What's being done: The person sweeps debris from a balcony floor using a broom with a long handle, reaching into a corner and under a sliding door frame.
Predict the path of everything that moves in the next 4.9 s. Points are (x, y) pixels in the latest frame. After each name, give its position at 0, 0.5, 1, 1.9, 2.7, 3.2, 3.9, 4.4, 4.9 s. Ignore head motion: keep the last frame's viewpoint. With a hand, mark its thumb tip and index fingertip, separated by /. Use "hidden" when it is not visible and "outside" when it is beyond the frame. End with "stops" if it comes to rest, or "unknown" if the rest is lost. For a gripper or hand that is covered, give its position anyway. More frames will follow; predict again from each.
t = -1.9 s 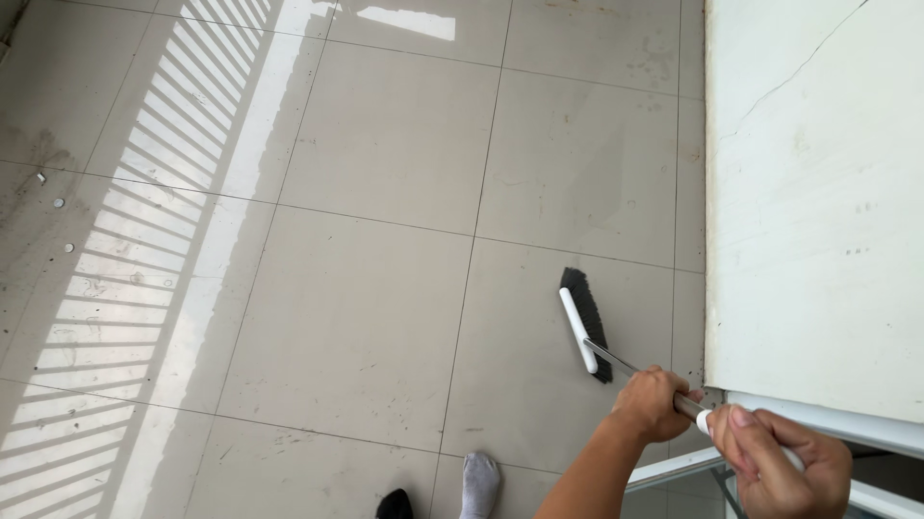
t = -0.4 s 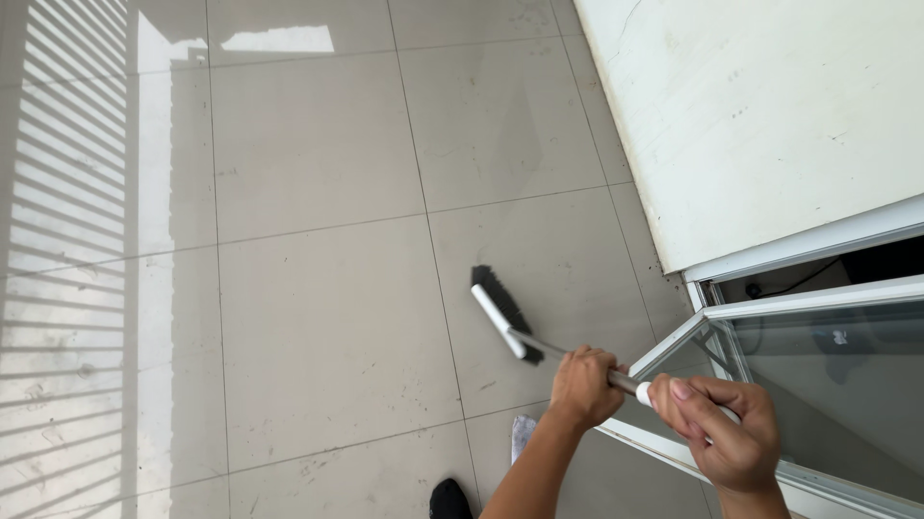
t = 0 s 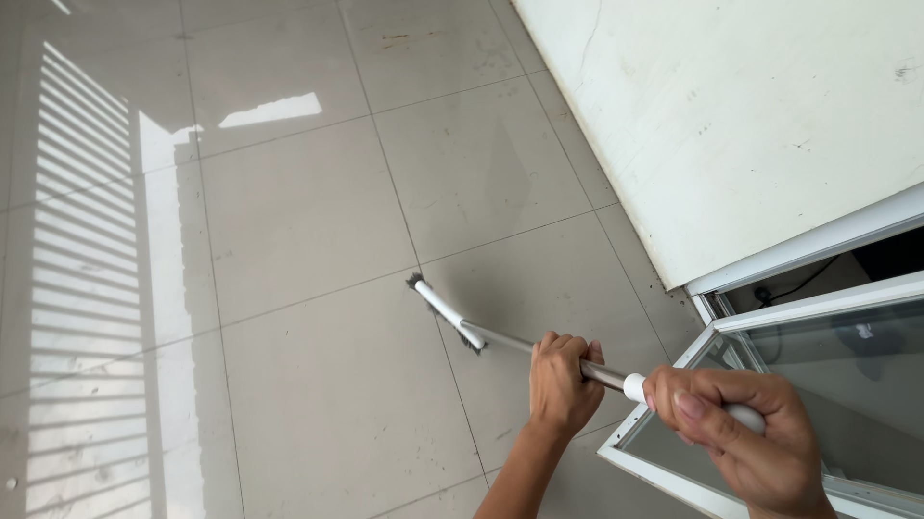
white broom with long metal handle: (541, 350) (577, 267) (652, 251) (772, 286) (762, 395) (835, 396) outside outside (914, 361)
left hand: (594, 349)/(583, 377) (612, 285)/(590, 299) (674, 281)/(650, 297) (750, 327)/(747, 324) (774, 464)/(754, 448) (858, 482)/(834, 466) outside/(884, 469) outside/(897, 462) (899, 422)/(871, 415)
right hand: (688, 396)/(718, 441) (601, 320)/(642, 342) (664, 335)/(715, 358) (835, 322)/(871, 363) outside outside outside outside outside

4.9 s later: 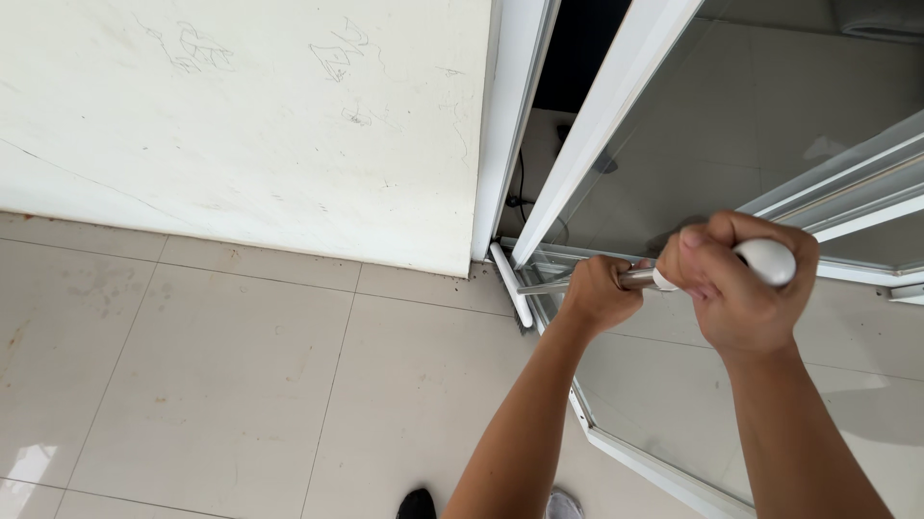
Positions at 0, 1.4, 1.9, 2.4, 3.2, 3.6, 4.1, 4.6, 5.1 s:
white broom with long metal handle: (585, 283) (584, 299) (576, 290) (585, 298) (570, 320) (538, 297) (549, 266) (555, 293) (550, 293)
left hand: (629, 284)/(615, 298) (640, 298)/(641, 297) (635, 286)/(641, 279) (660, 296)/(666, 288) (630, 312)/(637, 306) (600, 275)/(601, 278) (626, 243)/(602, 251) (619, 268)/(599, 271) (616, 263)/(598, 267)
right hand: (692, 245)/(730, 290) (739, 207)/(764, 254) (710, 208)/(728, 231) (772, 206)/(808, 263) (714, 243)/(737, 280) (630, 202)/(659, 229) (660, 173)/(688, 204) (675, 179)/(711, 210) (675, 153)/(719, 186)

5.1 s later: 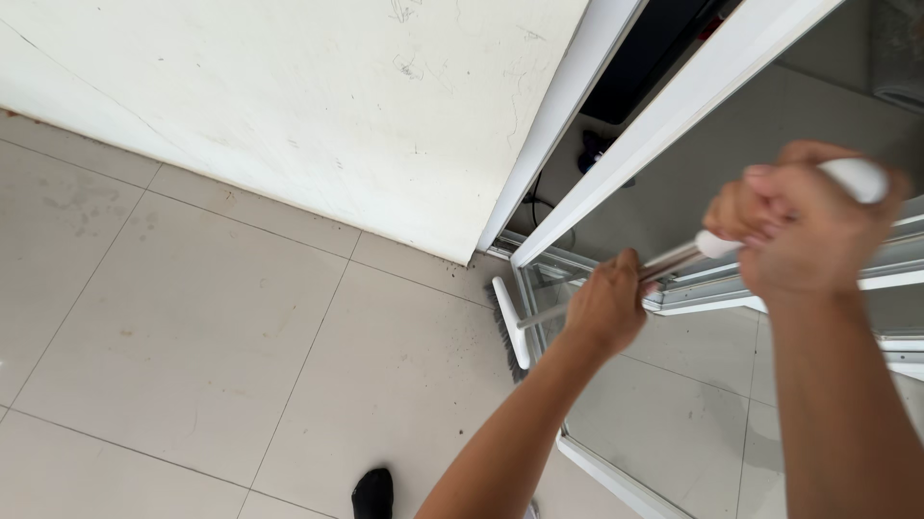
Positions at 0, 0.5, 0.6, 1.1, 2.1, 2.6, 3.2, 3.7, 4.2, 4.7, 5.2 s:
white broom with long metal handle: (589, 294) (586, 304) (599, 281) (594, 266) (615, 277) (620, 306) (594, 280) (599, 266) (582, 266) (572, 258) (569, 295)
left hand: (660, 275)/(637, 276) (638, 295)/(623, 291) (652, 286)/(638, 283) (639, 263)/(628, 261) (645, 286)/(640, 276) (650, 314)/(652, 303) (634, 279)/(625, 278) (646, 278)/(641, 266) (626, 279)/(626, 265) (623, 270)/(628, 251) (619, 305)/(622, 284)
right hand: (776, 163)/(821, 207) (752, 203)/(776, 240) (811, 187)/(837, 233) (785, 170)/(815, 223) (846, 214)/(871, 263) (864, 229)/(897, 282) (774, 192)/(806, 238) (813, 175)/(838, 215) (790, 179)/(815, 220) (789, 152)/(797, 196) (752, 198)/(782, 244)

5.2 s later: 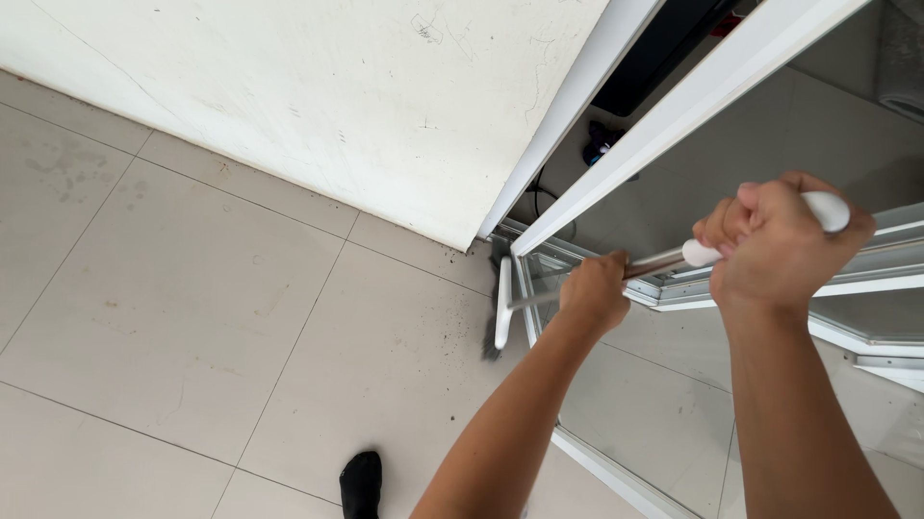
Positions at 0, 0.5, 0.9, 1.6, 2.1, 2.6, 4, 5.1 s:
white broom with long metal handle: (575, 285) (571, 286) (570, 284) (618, 283) (624, 273) (607, 268) (590, 265) (578, 284)
left hand: (622, 298)/(627, 278) (614, 293)/(618, 275) (613, 290)/(617, 271) (646, 310)/(659, 284) (641, 300)/(656, 278) (616, 289)/(626, 272) (617, 286)/(630, 266) (602, 309)/(612, 294)
right hand: (776, 194)/(805, 243) (775, 185)/(791, 214) (762, 201)/(782, 241) (859, 261)/(907, 288) (879, 231)/(889, 284) (789, 228)/(806, 254) (785, 228)/(804, 264) (732, 286)/(750, 313)

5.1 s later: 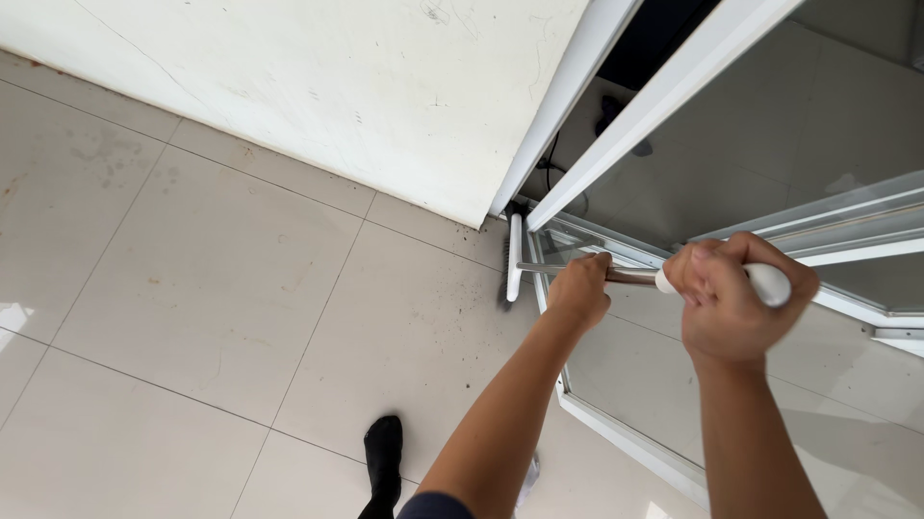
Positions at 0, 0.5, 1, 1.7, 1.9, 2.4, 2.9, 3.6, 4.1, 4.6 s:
white broom with long metal handle: (567, 270) (567, 279) (570, 306) (571, 267) (583, 286) (593, 283) (588, 286) (514, 286) (495, 380) (482, 393)
left hand: (594, 297)/(604, 282) (598, 307)/(607, 293) (596, 329)/(608, 316) (601, 292)/(611, 278) (616, 294)/(620, 282) (620, 306)/(625, 292) (611, 309)/(618, 292) (540, 307)/(549, 297) (559, 347)/(549, 359) (523, 344)/(519, 356)
right hand: (710, 267)/(726, 292) (736, 288)/(757, 331) (773, 310)/(792, 353) (742, 261)/(755, 265) (814, 230)/(839, 274) (824, 266)/(837, 291) (807, 257)/(821, 281) (635, 358)/(653, 376) (761, 515)/(800, 504) (583, 413)/(615, 423)

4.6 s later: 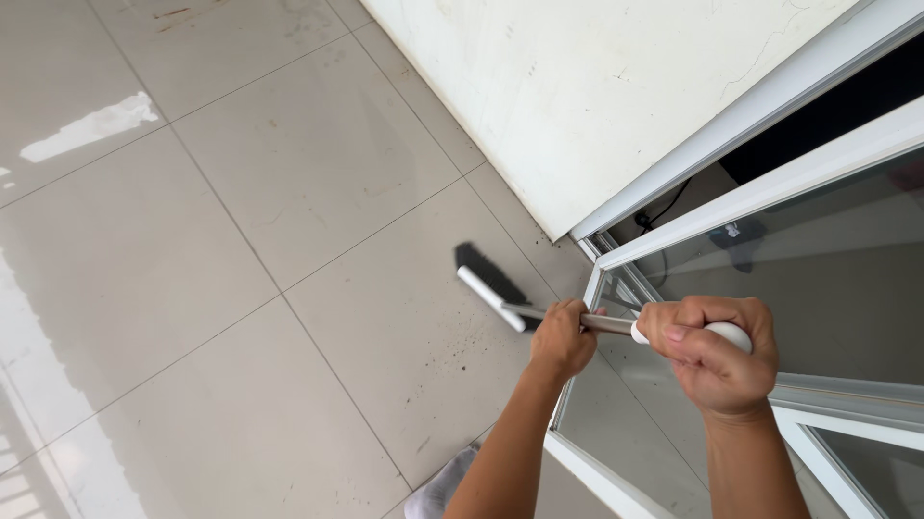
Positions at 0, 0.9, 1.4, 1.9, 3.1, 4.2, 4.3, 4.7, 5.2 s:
white broom with long metal handle: (556, 317) (540, 373) outside (571, 391) outside outside outside outside outside
left hand: (595, 312)/(583, 324) (585, 351)/(579, 354) outside (608, 370)/(595, 362) outside outside outside outside (894, 338)/(883, 326)
right hand: (679, 337)/(704, 358) (708, 426)/(722, 453) outside (640, 492)/(644, 500) outside outside outside outside outside

